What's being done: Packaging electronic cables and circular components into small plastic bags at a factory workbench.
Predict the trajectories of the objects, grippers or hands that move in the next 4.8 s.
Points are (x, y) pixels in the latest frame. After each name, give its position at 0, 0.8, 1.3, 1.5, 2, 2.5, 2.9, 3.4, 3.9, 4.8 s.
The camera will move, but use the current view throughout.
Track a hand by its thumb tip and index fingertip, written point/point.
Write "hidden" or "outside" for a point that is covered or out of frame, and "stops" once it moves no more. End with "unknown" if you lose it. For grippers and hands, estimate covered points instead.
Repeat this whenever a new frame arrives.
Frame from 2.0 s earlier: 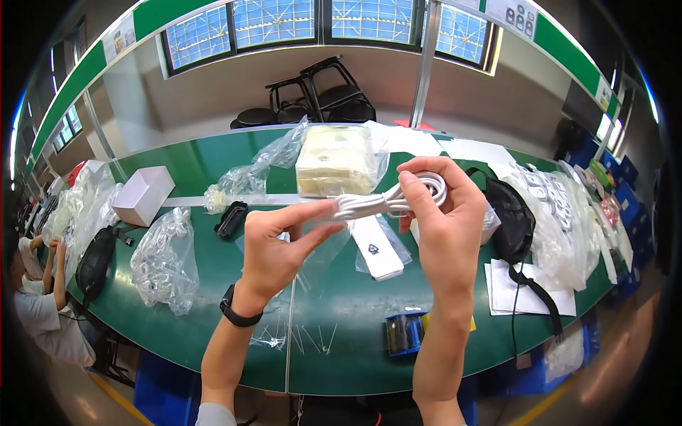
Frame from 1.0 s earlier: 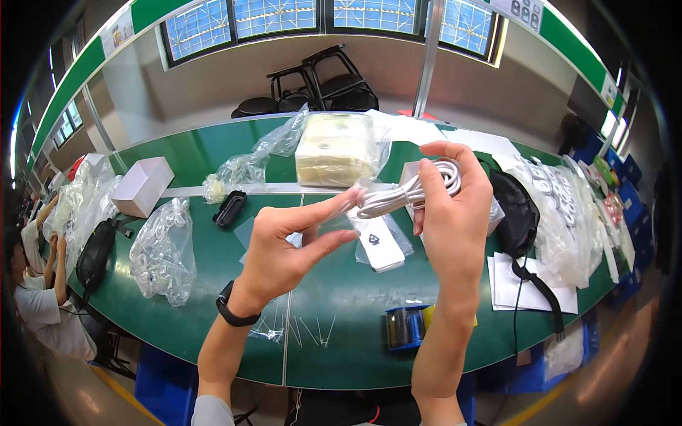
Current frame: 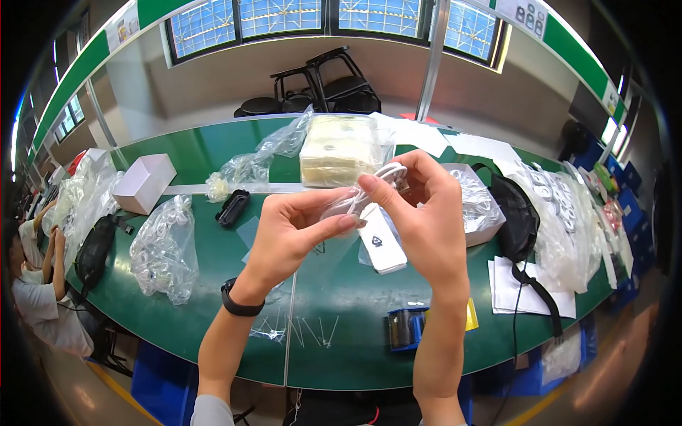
coiled white cable: (360, 196) (332, 222) (333, 235) (338, 240) (326, 263) stops
small clear plastic bag: (334, 226) (332, 222) (333, 231) (337, 234) (328, 257) stops
coiled white cable: hidden hidden hidden hidden hidden hidden hidden (161, 256) (202, 251) (216, 239)
small clear plastic bag: hidden hidden hidden hidden hidden hidden hidden (283, 234) (279, 234) (260, 246)
left hand: (353, 221)/(358, 193) (341, 198)/(346, 176) (330, 195)/(332, 189) (319, 207)/(313, 194) (186, 263)/(181, 269) (181, 235)/(168, 223) (171, 232)/(158, 228) (168, 261)/(159, 248) (211, 245)/(206, 252) (238, 237)/(239, 237)
right hand: (368, 183)/(380, 178) (361, 177)/(362, 178) (341, 211)/(346, 206) (339, 214)/(341, 212) (302, 239)/(304, 229) (271, 256)/(270, 238) (271, 256)/(269, 238) (274, 255)/(272, 245) (274, 242)/(276, 242) (253, 233)/(252, 230)

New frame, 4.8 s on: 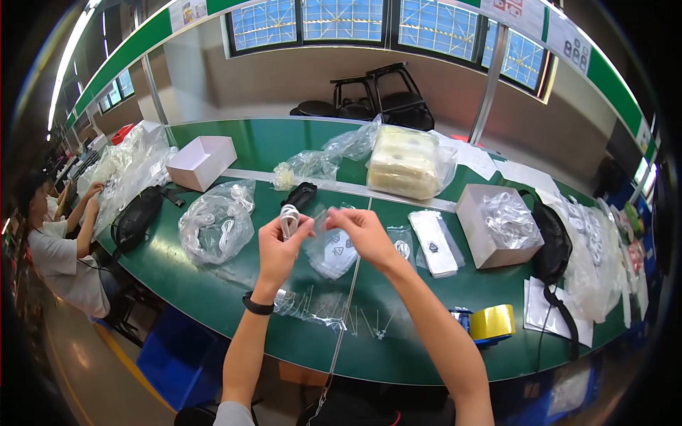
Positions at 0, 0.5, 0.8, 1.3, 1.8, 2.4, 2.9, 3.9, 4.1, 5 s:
coiled white cable: (289, 223) (276, 234) (276, 231) (295, 240) (345, 202) (353, 213) (343, 214) (334, 215) (332, 216) (339, 233)
small clear plastic bag: (329, 236) (321, 237) (317, 229) (319, 239) (322, 249) (337, 242) (330, 241) (331, 232) (332, 232) (337, 245)
left hand: (312, 223)/(311, 224) (290, 216)/(299, 211) (307, 224)/(308, 223) (315, 237)/(312, 235) (325, 237)/(324, 230) (327, 240)/(329, 225) (316, 231)/(321, 219) (323, 239)/(328, 218) (321, 239)/(334, 227) (332, 243)/(344, 236)
right hand: (326, 222)/(323, 220) (324, 228)/(326, 228) (323, 222)/(326, 217) (300, 244)/(297, 229) (355, 198)/(360, 189) (359, 191)/(366, 197) (348, 188)/(356, 200) (343, 187)/(350, 201) (344, 190)/(350, 201) (335, 216)/(345, 214)

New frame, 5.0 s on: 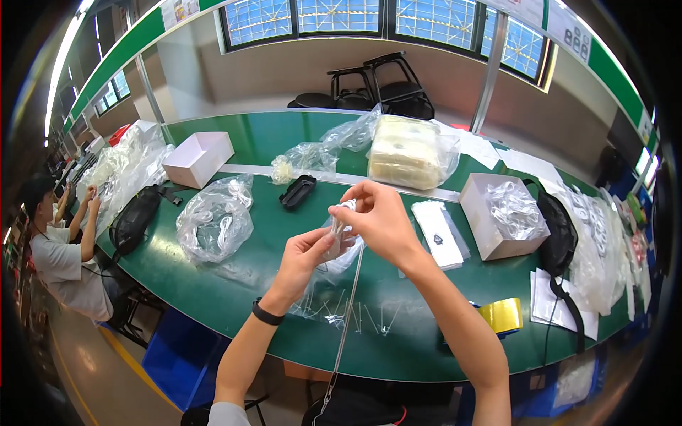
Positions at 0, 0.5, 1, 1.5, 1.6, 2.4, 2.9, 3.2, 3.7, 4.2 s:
coiled white cable: hidden hidden hidden hidden hidden (401, 252) (469, 256) (479, 272) (481, 275) (484, 278)
small clear plastic bag: hidden hidden hidden hidden hidden (400, 249) (468, 256) (479, 272) (481, 275) (484, 278)
coiled white cable: (340, 227) (340, 234) (342, 237) (332, 257) (332, 255) (398, 233) (469, 251) (479, 267) (483, 269) (489, 272)
small clear plastic bag: (338, 239) (337, 235) (337, 234) (333, 247) (335, 245) (394, 226) (467, 249) (476, 265) (481, 267) (486, 270)
large crumpled clear plastic bag: (214, 219) (214, 219) (214, 219) (214, 219) (214, 219) (214, 219) (214, 219) (214, 219) (224, 223) (235, 221)
left hand: (333, 237)/(345, 229) (331, 233)/(348, 235) (341, 239)/(355, 241) (324, 234)/(338, 229) (322, 232)/(336, 224) (307, 223)/(319, 211) (303, 220)/(314, 210) (284, 229)/(288, 226) (178, 217)/(180, 230) (187, 206)/(195, 204)
right hand: (335, 209)/(346, 206) (339, 202)/(348, 208) (343, 204)/(355, 213) (327, 237)/(335, 220) (327, 250)/(331, 224) (393, 242)/(411, 229) (481, 266)/(482, 251) (491, 284)/(491, 268) (269, 203)/(283, 215) (251, 190)/(247, 191)

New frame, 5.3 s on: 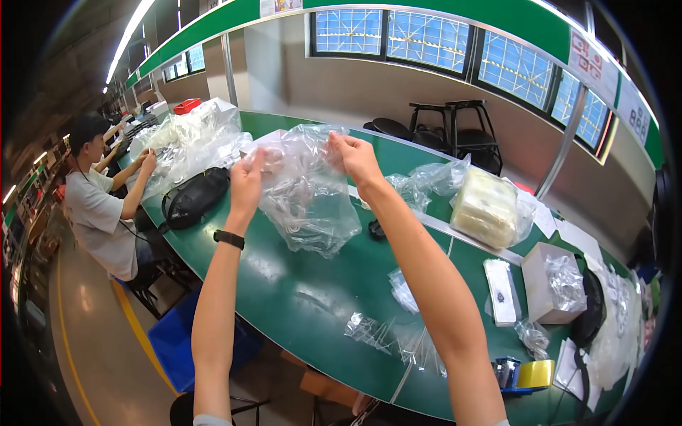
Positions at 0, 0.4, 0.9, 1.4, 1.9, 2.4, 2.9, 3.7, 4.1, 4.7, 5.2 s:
large crumpled clear plastic bag: (304, 189) (297, 216) (305, 217) (309, 204) (293, 155) (309, 200) (430, 173) (428, 168) stops
bunch of coiled white cables: (288, 181) (296, 230) (303, 224) (313, 244) (301, 231) stops
coiled white cable: hidden hidden hidden hidden hidden hidden hidden hidden (452, 239) (493, 234) (504, 226)
small clear plastic bag: hidden hidden hidden hidden hidden hidden hidden hidden hidden (412, 246) (394, 257)
left hand: (265, 154)/(275, 163) (287, 209)/(287, 209) (283, 189)/(299, 190) (297, 200)/(306, 202) (291, 178)/(300, 173) (323, 241)/(330, 228) (305, 241)/(288, 218) (299, 242)/(292, 236) (423, 234)/(421, 228) (424, 223)/(424, 226) (416, 237)/(408, 234)
right hand: (333, 137)/(325, 146) (317, 183)/(307, 192) (333, 196)/(329, 200) (333, 169)/(327, 171) (339, 175)/(332, 172) (329, 246)/(326, 221) (403, 192)/(426, 174) (328, 256)/(332, 231) (466, 232)/(463, 237) (502, 225)/(501, 231) (514, 216)/(510, 223)

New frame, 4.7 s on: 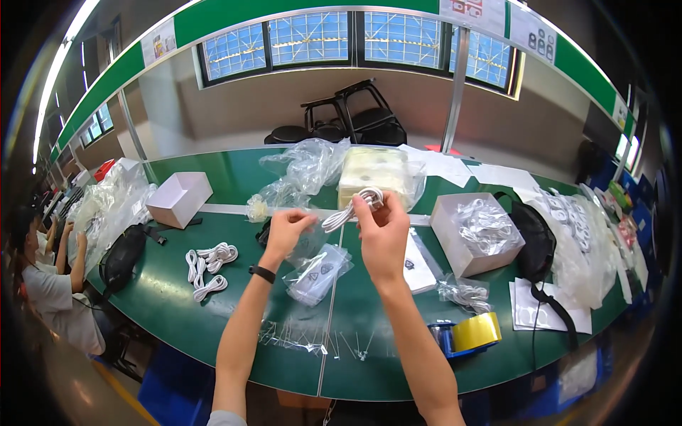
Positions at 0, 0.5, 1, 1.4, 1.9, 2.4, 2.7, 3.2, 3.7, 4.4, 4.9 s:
coiled white cable: (353, 209) (364, 199) (350, 203) (350, 204) (383, 187) (365, 196) (364, 194) (363, 198) (366, 200) (359, 203) (336, 223)
small clear plastic bag: (306, 243) (292, 258) (320, 259) (310, 231) (318, 229) (315, 237) (309, 230) (312, 230) (311, 232) (316, 228) (325, 240)
left hand: (310, 218)/(311, 220) (307, 233)/(300, 232) (323, 241)/(320, 242) (315, 223)/(316, 220) (321, 204)/(328, 214) (322, 205)/(329, 220) (312, 197)/(329, 225) (318, 204)/(329, 225) (327, 216)/(325, 225) (321, 208)/(330, 224) (325, 217)/(337, 239)
right hand: (358, 197)/(363, 203) (371, 183)/(372, 191) (360, 186)/(361, 193) (360, 186)/(361, 192) (393, 175)/(393, 183) (380, 179)/(377, 184) (379, 179)/(376, 184) (372, 183)/(374, 185) (381, 182)/(378, 187) (375, 184)/(373, 191) (347, 208)/(348, 206)

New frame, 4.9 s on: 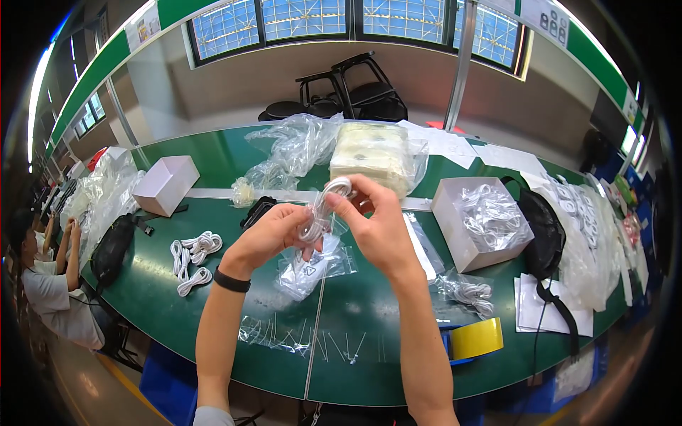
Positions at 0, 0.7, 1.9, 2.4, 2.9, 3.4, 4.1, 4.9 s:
coiled white cable: (324, 211) (307, 228) hidden hidden (464, 290) stops
small clear plastic bag: (312, 229) (307, 223) hidden hidden (462, 289) stops
coiled white cable: (194, 281) (194, 281) (194, 281) (194, 281) (194, 281) (189, 287) (248, 193) (239, 220)
small clear plastic bag: hidden hidden (325, 232) (288, 221) (258, 215) (200, 219) (219, 227) (245, 236)
left hand: (309, 206)/(324, 229) (310, 196)/(321, 199) (321, 233)/(310, 229) (283, 223)/(288, 204) (242, 206)/(248, 212) (181, 205)/(201, 212) (202, 210)/(224, 228) (236, 220)/(253, 234)
right hand: (332, 197)/(335, 194) (317, 219)/(337, 196) (423, 263)/(422, 252) (298, 192)/(305, 198) (282, 194)/(280, 202) (206, 283)/(203, 269) (265, 187)/(267, 185) (257, 219)/(260, 213)

